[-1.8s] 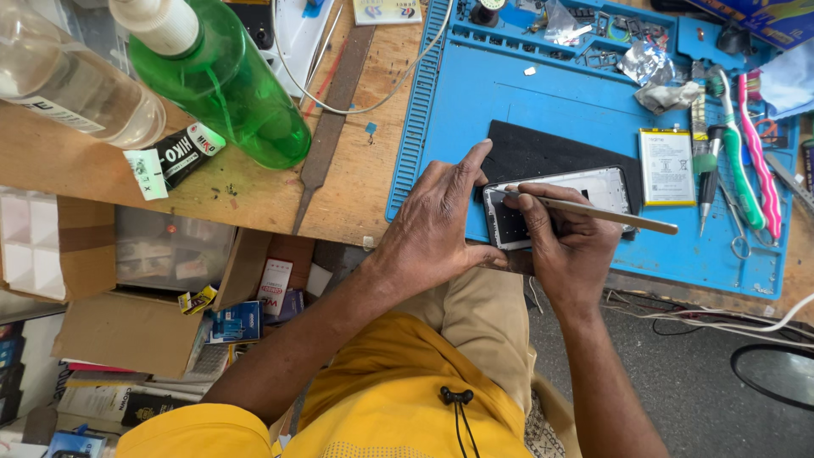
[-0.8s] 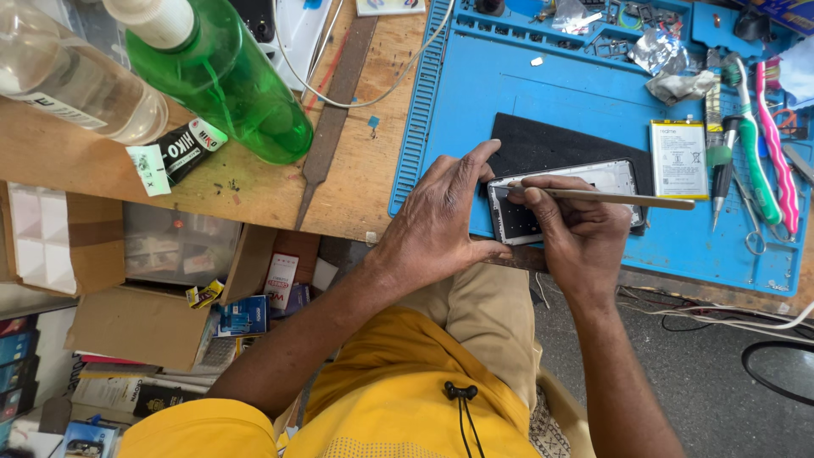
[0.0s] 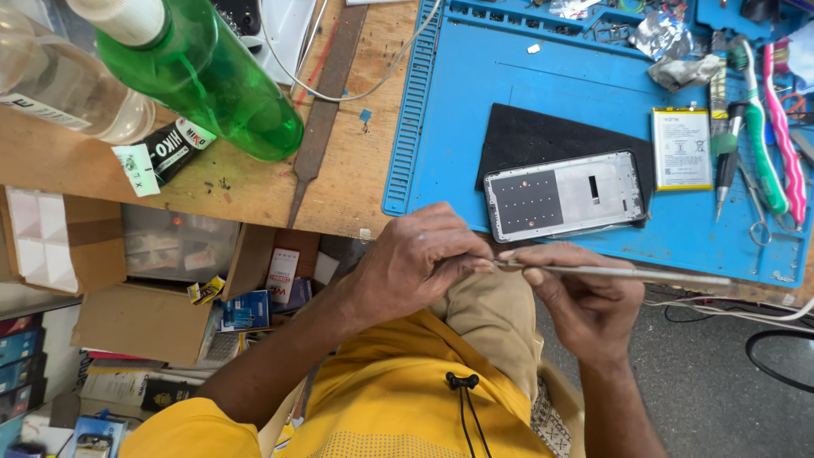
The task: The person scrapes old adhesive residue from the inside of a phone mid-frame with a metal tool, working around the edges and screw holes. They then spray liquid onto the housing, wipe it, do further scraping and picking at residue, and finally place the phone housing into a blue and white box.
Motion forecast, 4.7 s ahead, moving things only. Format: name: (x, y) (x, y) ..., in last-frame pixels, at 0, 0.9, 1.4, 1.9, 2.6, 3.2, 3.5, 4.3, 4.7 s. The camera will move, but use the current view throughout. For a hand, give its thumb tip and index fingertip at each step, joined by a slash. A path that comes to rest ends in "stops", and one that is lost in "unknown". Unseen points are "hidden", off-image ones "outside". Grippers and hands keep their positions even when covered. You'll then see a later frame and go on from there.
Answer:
flat metal scraping tool: (610, 272) (577, 211) (575, 221) (569, 216) (576, 203) (586, 196) (596, 175) (591, 144) (591, 150)
left hand: (486, 273)/(482, 255) (500, 258)/(481, 143) (499, 256)/(483, 140) (500, 252)/(486, 142) (502, 251)/(489, 143) (498, 251)/(491, 148) stops
right hand: (536, 269)/(535, 256) (520, 197)/(522, 178) (514, 201)/(515, 182) (515, 191)/(519, 177) (516, 190)/(515, 179) (520, 189)/(521, 179) (527, 173)/(527, 164) (524, 165)/(522, 161) (525, 163)/(520, 164)

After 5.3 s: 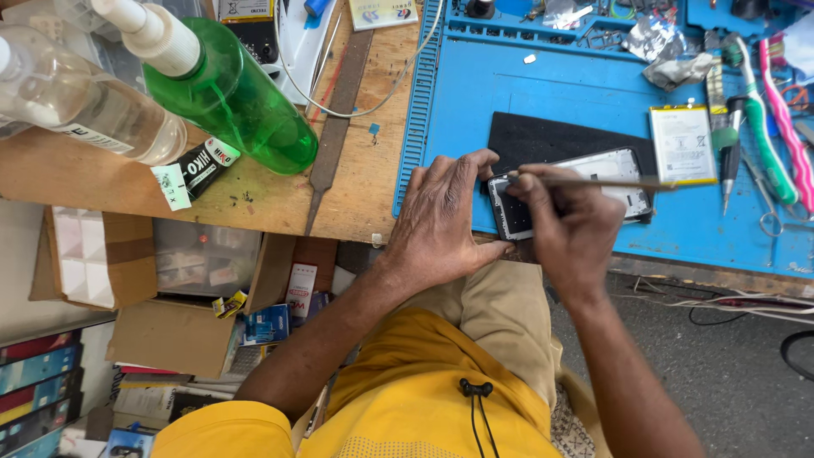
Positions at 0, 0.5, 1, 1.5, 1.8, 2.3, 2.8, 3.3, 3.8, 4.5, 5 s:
flat metal scraping tool: (588, 182) (525, 257) (527, 256) (525, 259) (543, 257) (535, 258) (536, 251) (574, 247) (661, 211) (678, 206) (694, 228)
left hand: (506, 252)/(493, 156) (503, 239)/(491, 156) (508, 242)/(493, 156) (506, 244)/(492, 161) (503, 246)/(493, 164) (500, 249)/(495, 153) (501, 242)/(500, 172) (502, 240)/(500, 172) (504, 246)/(501, 169) (559, 239)/(568, 167) (564, 236)/(565, 177)
right hand: (526, 174)/(526, 165) (502, 218)/(501, 202) (507, 214)/(505, 196) (510, 224)/(497, 205) (523, 224)/(507, 198) (527, 230)/(512, 205) (536, 218)/(528, 194) (555, 200)/(555, 182) (631, 178)/(640, 163) (645, 175)/(649, 160) (657, 192)/(667, 181)

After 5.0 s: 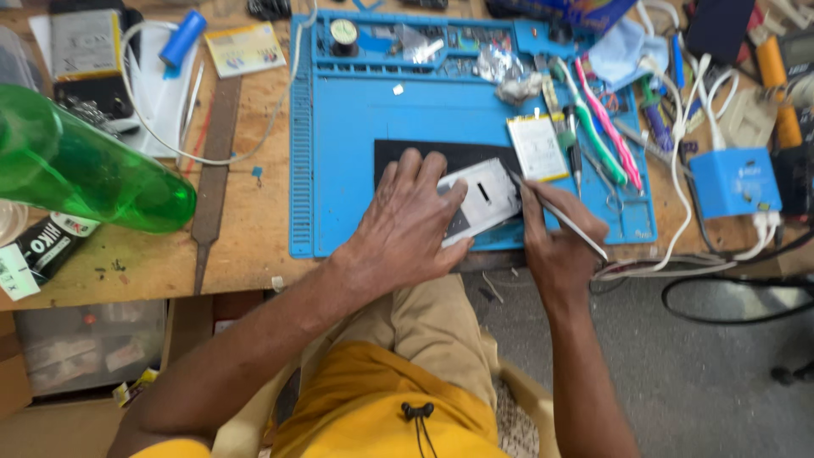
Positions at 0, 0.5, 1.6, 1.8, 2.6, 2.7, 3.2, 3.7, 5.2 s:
silver and black phone mid-frame: (462, 206) (461, 205) (459, 197) (459, 201) (462, 203) (462, 203) (462, 202) (460, 203) (430, 196)
flat metal scraping tool: (560, 218) (557, 223) (562, 190) (580, 193) (562, 192) (557, 190) (562, 163) (555, 164) (554, 202)
left hand: (460, 243)/(451, 190) (466, 239)/(451, 193) (460, 233)/(452, 185) (463, 235)/(454, 187) (463, 239)/(444, 204) (464, 237)/(445, 203) (461, 238)/(449, 198) (462, 238)/(452, 193) (423, 229)/(416, 193)
right hand: (526, 192)/(531, 181) (526, 187)/(530, 175) (518, 175)/(522, 160) (536, 172)/(538, 160) (521, 176)/(521, 159) (520, 174)/(519, 160) (515, 159)/(515, 145) (507, 164)/(502, 150) (504, 189)/(505, 180)

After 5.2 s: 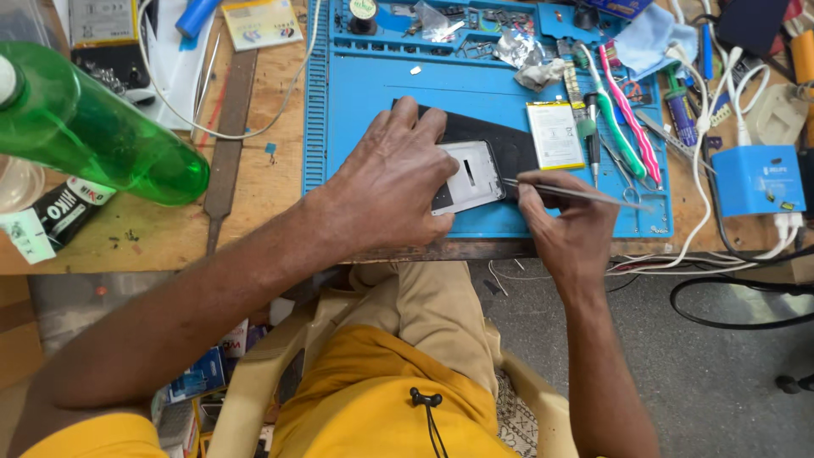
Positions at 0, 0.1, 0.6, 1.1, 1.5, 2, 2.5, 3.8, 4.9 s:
flat metal scraping tool: (570, 192) (573, 186) (573, 234) (563, 225) (557, 192) (556, 194) (557, 193) (556, 167) (575, 221)
right hand: (519, 177)/(520, 167) (520, 179)/(523, 167) (526, 199)/(526, 186) (520, 185)/(521, 173) (514, 179)/(516, 165) (510, 173)/(515, 158) (513, 161)/(517, 147) (508, 156)/(509, 141) (526, 200)/(524, 189)

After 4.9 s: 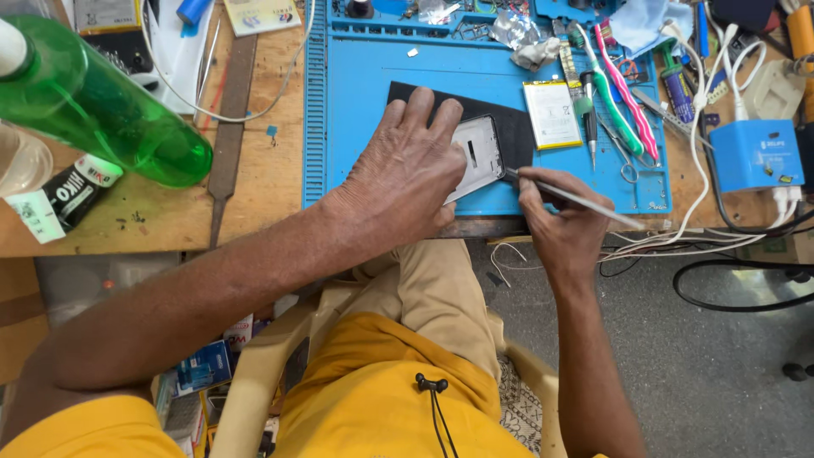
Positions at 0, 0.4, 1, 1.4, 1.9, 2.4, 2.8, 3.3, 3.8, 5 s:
silver and black phone mid-frame: (448, 167) (441, 132) (450, 188) (451, 191) (445, 153) stops
flat metal scraping tool: (574, 198) (598, 188) (554, 188) (551, 191) (546, 182) (543, 231) (525, 235) (514, 228) (524, 229) (521, 188)
left hand: (433, 206)/(425, 168) (437, 182)/(444, 110) (445, 202)/(454, 152) (444, 199)/(456, 157) (439, 161)/(449, 103) (440, 165)/(446, 107) (440, 166)/(445, 107) (441, 159)/(447, 106) (441, 163)/(447, 108) (444, 157)/(448, 99)
right hand: (524, 179)/(522, 168) (558, 169)/(563, 152) (508, 164)/(512, 148) (503, 168)/(507, 152) (496, 163)/(500, 147) (491, 198)/(493, 185) (481, 202)/(484, 186) (478, 203)/(483, 185) (485, 187)/(488, 171) (482, 153)/(484, 140)

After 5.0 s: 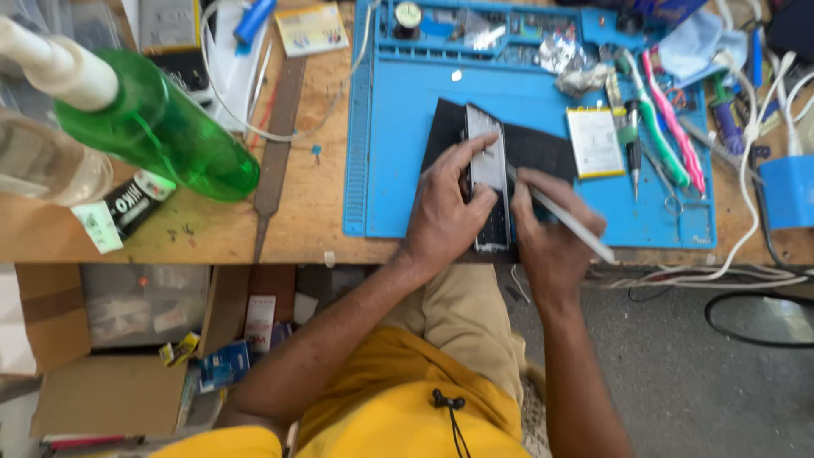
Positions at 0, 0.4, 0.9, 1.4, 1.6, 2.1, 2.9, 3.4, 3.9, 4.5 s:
silver and black phone mid-frame: (487, 178) (488, 177) (489, 177) (489, 177) (490, 177) (490, 173) (487, 177) (466, 161) (449, 133) (454, 143)
flat metal scraping tool: (562, 216) (567, 185) (587, 173) (573, 179) (571, 179) (565, 178) (571, 163) (595, 134) (595, 132) (583, 145)
left hand: (485, 182)/(493, 126) (483, 184)/(495, 127) (480, 190)/(490, 139) (484, 187)/(494, 131) (485, 189)/(495, 133) (494, 180)/(456, 106) (487, 182)/(460, 109) (471, 150)/(479, 94) (479, 116)/(488, 86) (478, 119)/(479, 98)
right hand: (522, 178)/(526, 165) (520, 164)/(525, 154) (540, 151)/(537, 142) (528, 159)/(529, 147) (525, 160)/(527, 148) (522, 157)/(525, 144) (527, 149)/(529, 140) (549, 127)/(547, 116) (534, 131)/(533, 123) (528, 132)/(527, 122)

